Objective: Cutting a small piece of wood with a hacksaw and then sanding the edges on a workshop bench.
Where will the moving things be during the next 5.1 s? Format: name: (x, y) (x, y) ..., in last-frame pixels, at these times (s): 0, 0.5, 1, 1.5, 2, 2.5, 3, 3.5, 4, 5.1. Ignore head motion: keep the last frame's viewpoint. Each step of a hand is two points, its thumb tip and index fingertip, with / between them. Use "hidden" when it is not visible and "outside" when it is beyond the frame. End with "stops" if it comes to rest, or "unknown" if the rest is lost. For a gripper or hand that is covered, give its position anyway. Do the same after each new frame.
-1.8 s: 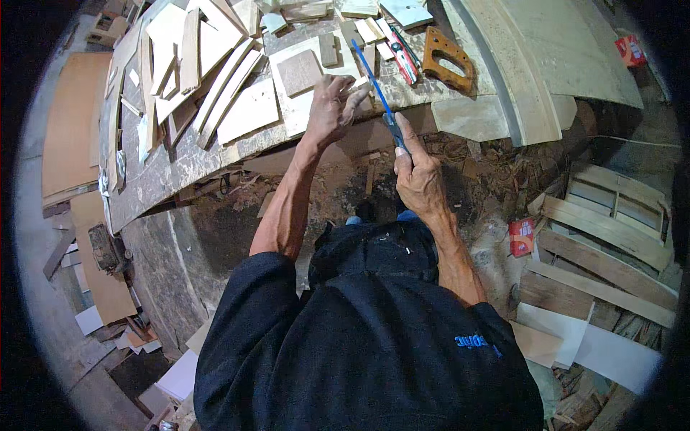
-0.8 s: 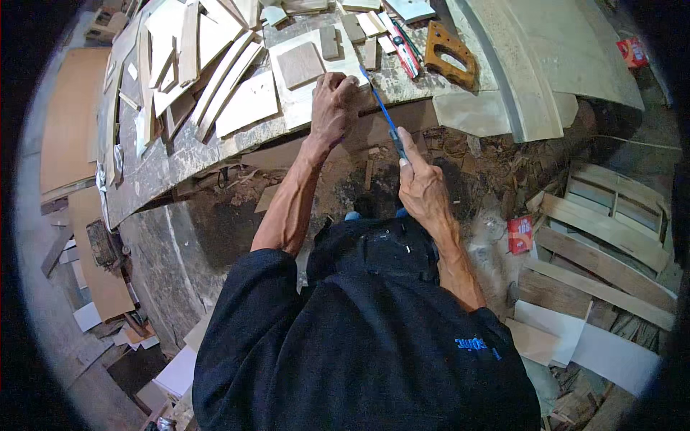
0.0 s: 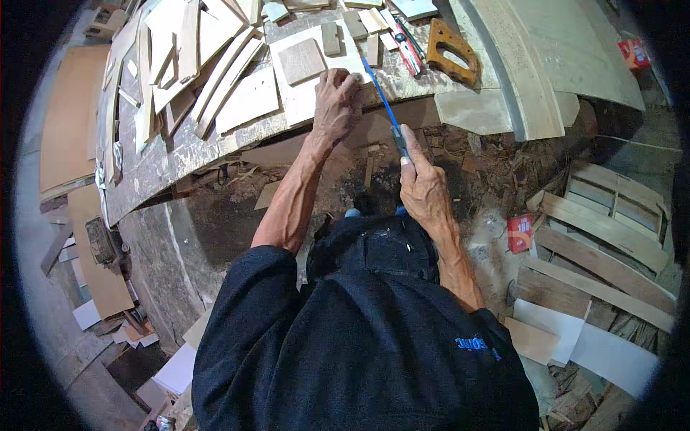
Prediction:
small hacksaw with blue blade: (390, 114) (391, 116) (393, 120) (395, 124) (396, 126) (395, 126) (397, 129) (396, 130) (394, 124) (384, 123)
right hand: (408, 163)/(407, 126) (408, 164)/(407, 129) (411, 171)/(410, 132) (413, 171)/(411, 138) (411, 176)/(411, 143) (412, 176)/(411, 141) (414, 179)/(413, 144) (413, 180)/(412, 146) (405, 170)/(406, 135) (394, 161)/(396, 129)

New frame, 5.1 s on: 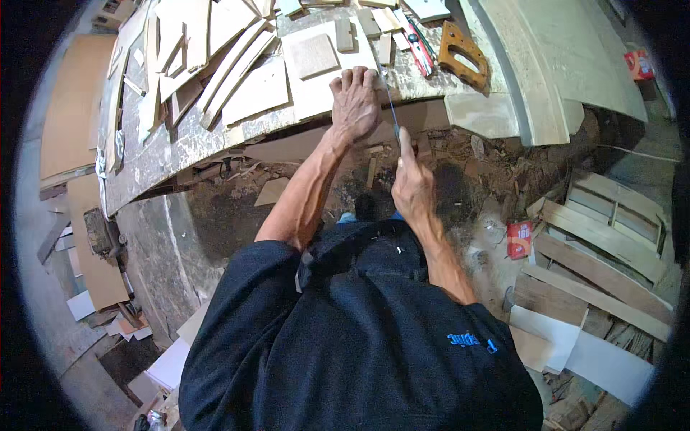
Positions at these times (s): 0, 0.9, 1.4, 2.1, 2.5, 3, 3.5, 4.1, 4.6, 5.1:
small hacksaw with blue blade: (395, 121) (397, 112) (395, 111) (394, 102) (393, 103) (394, 105) (396, 111) (392, 103) (392, 100) (397, 115)
right hand: (403, 160)/(407, 127) (404, 151)/(407, 119) (406, 151)/(406, 120) (403, 139)/(403, 106) (404, 139)/(403, 108) (405, 144)/(404, 113) (406, 155)/(404, 123) (403, 142)/(402, 110) (402, 134)/(400, 104) (406, 152)/(406, 121)

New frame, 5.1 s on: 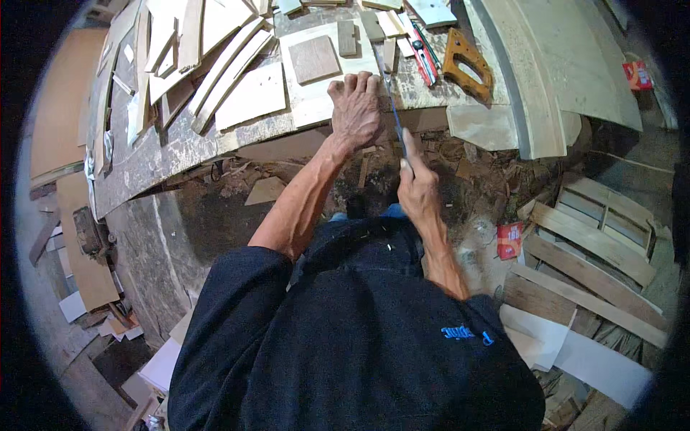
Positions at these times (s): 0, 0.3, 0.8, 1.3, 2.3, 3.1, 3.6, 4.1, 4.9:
small hacksaw with blue blade: (398, 125) (394, 110) (400, 133) (396, 120) (399, 141) (398, 131) (393, 110) (390, 107) (394, 119)
left hand: (374, 104)/(377, 80) (375, 99)/(377, 79) (371, 99)/(375, 78) (375, 103)/(374, 79) (373, 99)/(373, 80) (372, 107)/(372, 82) (381, 101)/(377, 75) (355, 113)/(339, 79) (374, 101)/(371, 78)
right hand: (406, 163)/(408, 132) (402, 146)/(404, 114) (406, 164)/(410, 131) (404, 154)/(406, 124) (404, 166)/(407, 136) (406, 163)/(408, 135) (401, 138)/(403, 108) (394, 142)/(397, 110) (401, 153)/(403, 123)

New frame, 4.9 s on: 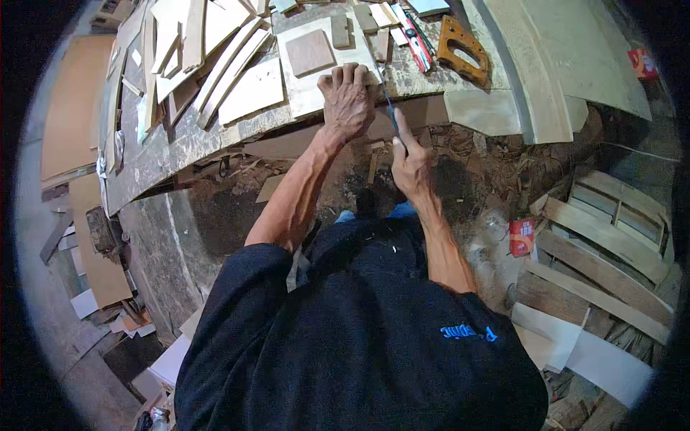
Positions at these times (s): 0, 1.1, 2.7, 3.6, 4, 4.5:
small hacksaw with blue blade: (389, 107) (387, 103) (391, 108) (392, 117) (395, 121) (392, 115)
right hand: (399, 140)/(399, 110) (392, 134)/(397, 104) (398, 141)/(399, 111) (400, 148)/(401, 118) (400, 156)/(402, 127) (399, 147)/(400, 117)

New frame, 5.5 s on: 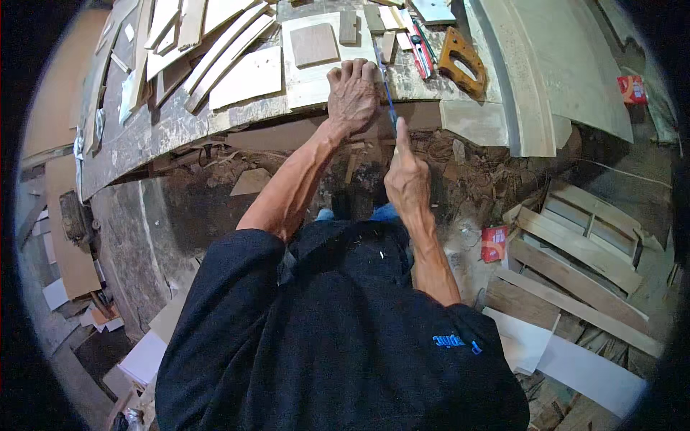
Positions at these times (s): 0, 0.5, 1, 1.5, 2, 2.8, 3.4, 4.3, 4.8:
small hacksaw with blue blade: (392, 113) (390, 109) (402, 132) (392, 106) (395, 115) (395, 123) (393, 115) (387, 91) (388, 91)
left hand: (374, 87)/(373, 66) (375, 89)/(372, 69) (375, 88)/(375, 67) (371, 88)/(375, 66) (370, 88)/(373, 66) (366, 85)/(372, 63) (371, 86)/(374, 66) (351, 91)/(361, 71) (360, 90)/(363, 72)
right hand: (398, 153)/(404, 120) (396, 154)/(401, 120) (411, 184)/(416, 148) (400, 148)/(404, 115) (403, 163)/(409, 125) (402, 158)/(406, 122) (399, 155)/(405, 121) (390, 143)/(400, 102) (390, 139)/(405, 96)

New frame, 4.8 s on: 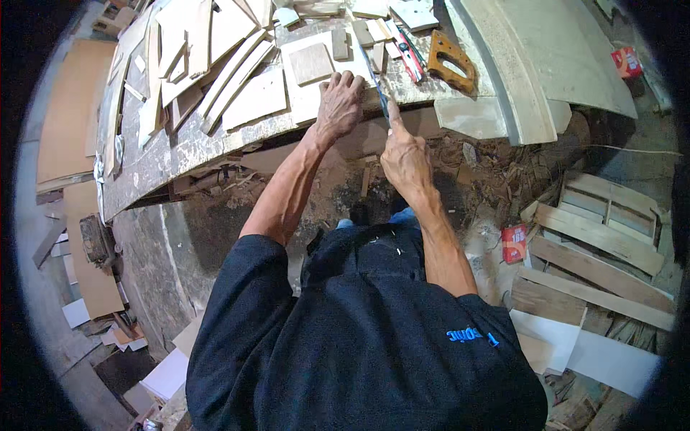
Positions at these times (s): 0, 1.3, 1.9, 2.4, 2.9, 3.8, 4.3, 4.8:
small hacksaw with blue blade: (382, 98) (385, 106) (384, 103) (386, 104) (388, 115) (387, 106) stops
right hand: (390, 142)/(398, 100) (396, 151)/(401, 118) (391, 144)/(388, 108) (396, 145)/(398, 112) (398, 161)/(400, 125) (400, 157)/(404, 115) (405, 163)/(409, 122) (405, 157)/(404, 115)

